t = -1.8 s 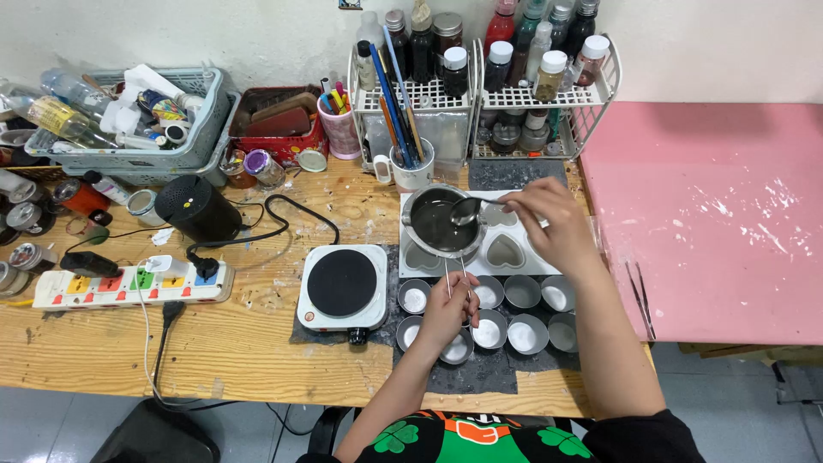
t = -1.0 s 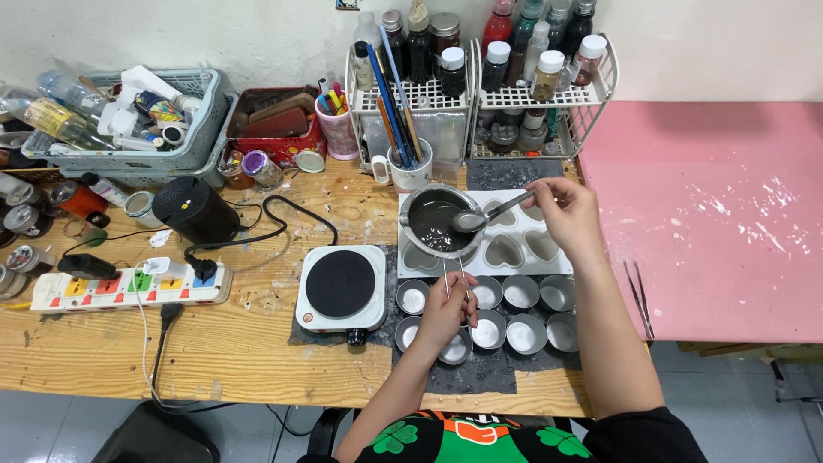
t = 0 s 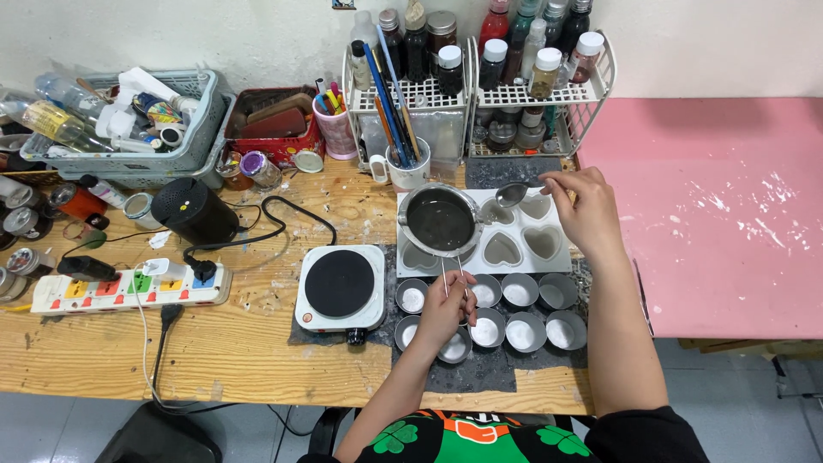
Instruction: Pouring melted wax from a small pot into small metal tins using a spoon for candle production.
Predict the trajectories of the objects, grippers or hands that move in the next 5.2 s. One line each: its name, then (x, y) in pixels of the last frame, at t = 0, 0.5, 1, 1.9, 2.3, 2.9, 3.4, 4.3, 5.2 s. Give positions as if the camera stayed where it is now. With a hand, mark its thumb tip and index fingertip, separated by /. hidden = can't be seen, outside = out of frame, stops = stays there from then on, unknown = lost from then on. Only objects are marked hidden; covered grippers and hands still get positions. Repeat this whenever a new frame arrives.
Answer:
small steel melting pot with wire handle: (440, 221) (437, 222) (424, 236) (423, 243) (422, 241) (421, 240) (418, 239) (417, 240) (423, 211)
metal spoon: (532, 189) (539, 189) (538, 207) (488, 234) (489, 234) (491, 233) (488, 231) (489, 231) (487, 204)
left hand: (462, 277)/(473, 284) (459, 277)/(469, 283) (445, 296)/(457, 302) (441, 309)/(448, 316) (441, 306)/(447, 313) (439, 304)/(445, 311) (436, 303)/(444, 310) (435, 303)/(442, 309) (444, 271)/(451, 278)
right hand: (549, 182)/(543, 176) (573, 180)/(566, 175) (600, 216)/(590, 207) (524, 244)/(516, 234) (524, 243)/(514, 233) (524, 241)/(515, 232) (522, 240)/(513, 231) (526, 237)/(517, 229) (522, 203)/(513, 196)

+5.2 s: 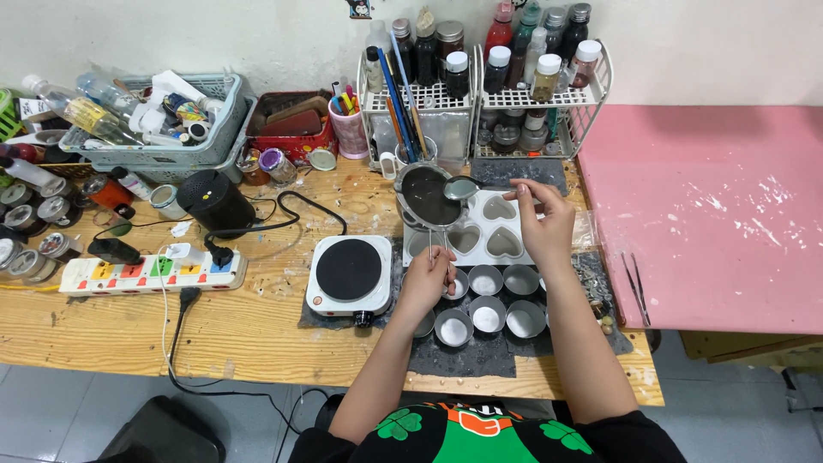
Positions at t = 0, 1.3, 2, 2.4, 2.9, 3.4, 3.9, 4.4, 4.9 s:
small steel melting pot with wire handle: (428, 198) (421, 191) (421, 191) (419, 191) (433, 191) (457, 186) (467, 185) (465, 189) (430, 212)
metal spoon: (487, 188) (493, 188) (495, 189) (495, 189) (521, 179) (545, 180) (559, 178) (557, 181) (485, 192)
left hand: (447, 254)/(453, 262) (442, 241)/(449, 251) (443, 244)/(449, 251) (440, 238)/(449, 245) (448, 248)/(454, 254) (470, 242)/(477, 248) (479, 241)/(482, 247) (474, 243)/(479, 249) (440, 274)/(447, 282)
right hand: (519, 187)/(512, 181) (526, 189)/(518, 183) (528, 189)/(519, 184) (531, 190)/(522, 184) (571, 181)/(559, 177) (595, 188)/(584, 181) (607, 187)/(597, 180) (607, 189)/(595, 183) (522, 196)/(514, 190)

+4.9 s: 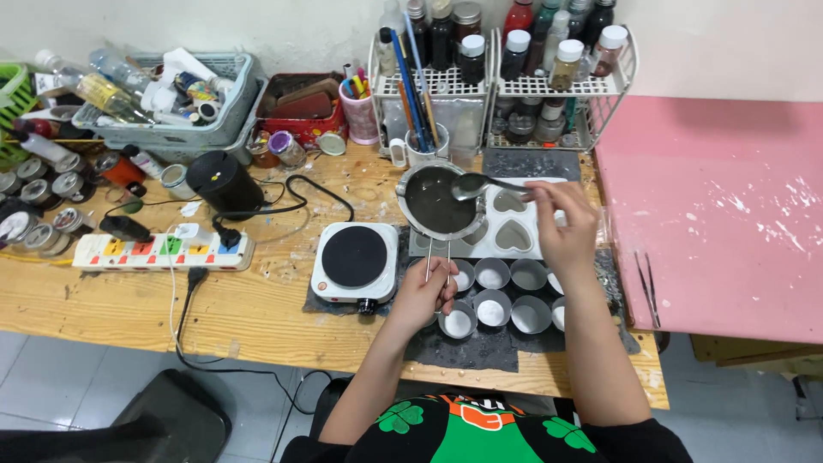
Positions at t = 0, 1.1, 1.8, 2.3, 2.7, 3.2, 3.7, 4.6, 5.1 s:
small steel melting pot with wire handle: (440, 202) (380, 217) (373, 214) (387, 219) (393, 219) (376, 217) (375, 215) (387, 192) (393, 181)
metal spoon: (498, 184) (464, 201) (463, 202) (425, 209) (441, 208) (465, 203) (463, 209) (489, 165) (517, 165)
left hand: (447, 266)/(454, 274) (410, 279)/(420, 282) (404, 276)/(415, 279) (418, 280)/(428, 286) (423, 281)/(431, 285) (409, 275)/(419, 278) (406, 274)/(417, 278) (424, 248)/(429, 251) (431, 231)/(431, 242)
right hand: (536, 190)/(528, 183) (505, 166)/(494, 173) (492, 191)/(486, 188) (446, 193)/(440, 192) (478, 173)/(470, 179) (500, 176)/(492, 180) (485, 194)/(479, 194) (527, 153)/(518, 151) (563, 158)/(554, 155)

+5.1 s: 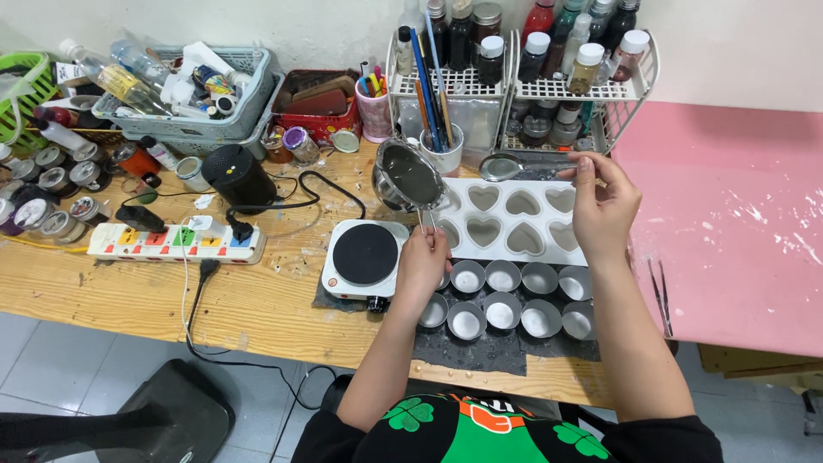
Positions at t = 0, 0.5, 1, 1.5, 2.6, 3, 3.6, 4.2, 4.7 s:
small steel melting pot with wire handle: (408, 177) (409, 178) (406, 178) (401, 206) (423, 218) (501, 242) (556, 260) (538, 248) (516, 239)
metal spoon: (534, 166) (544, 178) (550, 189) (542, 195) (584, 219) (589, 250) (602, 278) (630, 283) (635, 281)
left hand: (443, 229)/(442, 240) (444, 230)/(443, 240) (437, 233)/(440, 234) (429, 276)/(431, 276) (433, 296)/(439, 296) (489, 316)/(493, 322) (533, 333)/(537, 341) (525, 321)/(529, 327) (509, 312)/(514, 315)
right hand: (582, 160)/(572, 156) (603, 174)/(593, 171) (614, 186)/(601, 183) (608, 191)/(593, 189) (662, 231)/(650, 226) (650, 271)/(639, 262) (661, 274)/(648, 271) (700, 278)/(687, 274) (675, 286)/(668, 280)

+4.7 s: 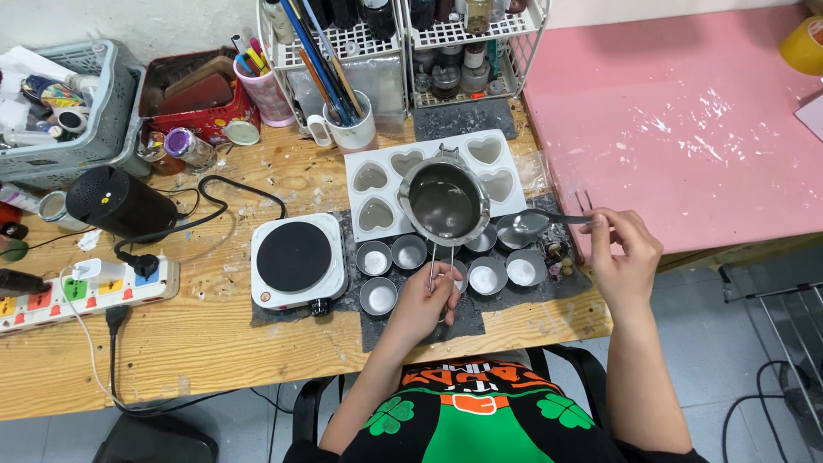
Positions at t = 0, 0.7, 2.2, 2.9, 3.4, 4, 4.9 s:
small steel melting pot with wire handle: (444, 202) (443, 211) (411, 207) (402, 216) (402, 221) (391, 220) (379, 220)
metal spoon: (562, 219) (500, 202) (513, 210) (468, 190) (438, 212) (468, 202) (456, 199)
left hand: (452, 278)/(458, 279) (450, 288)/(455, 292) (426, 283)/(432, 287) (417, 294)/(425, 298) (416, 299)/(424, 301) (407, 295)/(415, 299) (399, 297)/(405, 298)
right hand: (598, 215)/(591, 211) (533, 214)/(525, 211) (551, 186)/(543, 188) (507, 186)/(496, 185) (467, 176)/(459, 182) (506, 161)/(496, 168) (500, 193)/(489, 192)

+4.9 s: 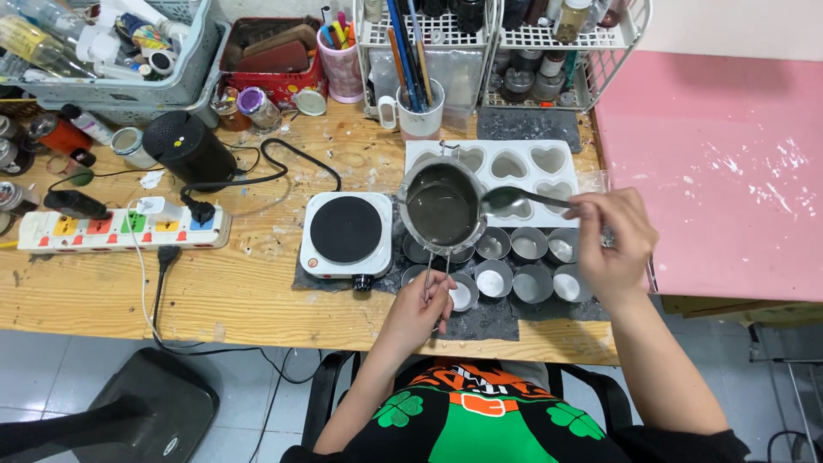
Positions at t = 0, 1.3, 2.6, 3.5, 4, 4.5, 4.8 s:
small steel melting pot with wire handle: (442, 207) (443, 213) (447, 210) (454, 208) (460, 205) (468, 204) (472, 203)
metal spoon: (535, 198) (459, 214) (463, 234) (458, 242) (485, 221) (498, 220) (507, 212)
left hand: (449, 286)/(453, 289) (447, 293)/(455, 298) (453, 288)/(461, 293) (458, 286)/(466, 291) (465, 283)/(472, 289) (472, 281)/(478, 286) (476, 278)/(482, 285)
right hand: (583, 199)/(572, 197) (497, 200)/(489, 200) (488, 244)/(484, 237) (472, 280)/(472, 275) (542, 221)/(530, 219) (563, 215)/(550, 212) (548, 221)/(540, 212)

